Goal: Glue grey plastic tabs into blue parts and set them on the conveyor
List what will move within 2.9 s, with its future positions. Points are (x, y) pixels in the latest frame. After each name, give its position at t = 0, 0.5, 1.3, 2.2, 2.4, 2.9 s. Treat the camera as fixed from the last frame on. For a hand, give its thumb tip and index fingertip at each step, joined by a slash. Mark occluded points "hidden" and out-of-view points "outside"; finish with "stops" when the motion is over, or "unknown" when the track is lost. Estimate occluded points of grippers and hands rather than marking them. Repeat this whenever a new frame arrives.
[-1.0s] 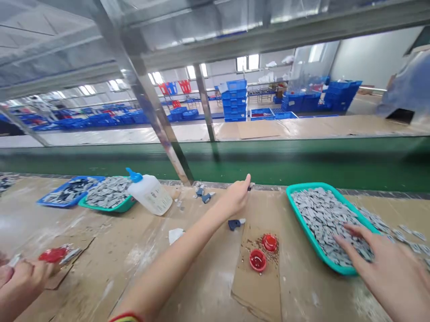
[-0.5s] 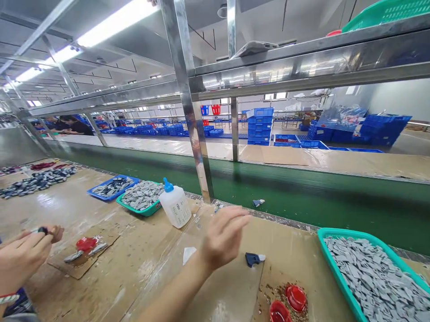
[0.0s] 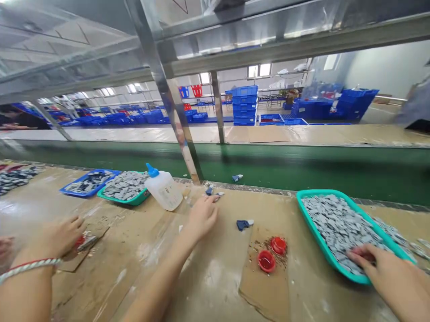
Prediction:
blue plastic part with grey tip: (244, 224) (243, 218) (235, 218) (240, 218) (242, 219) (267, 243)
left hand: (217, 207)/(221, 199) (245, 222)/(248, 213) (233, 215)/(238, 208) (240, 218)/(240, 212) (243, 222)/(241, 214) (268, 247)/(263, 236)
right hand: (353, 255)/(354, 260) (357, 234)/(355, 240) (290, 246)/(289, 252) (287, 240)/(290, 245) (288, 239)/(291, 244) (289, 246)/(290, 251)

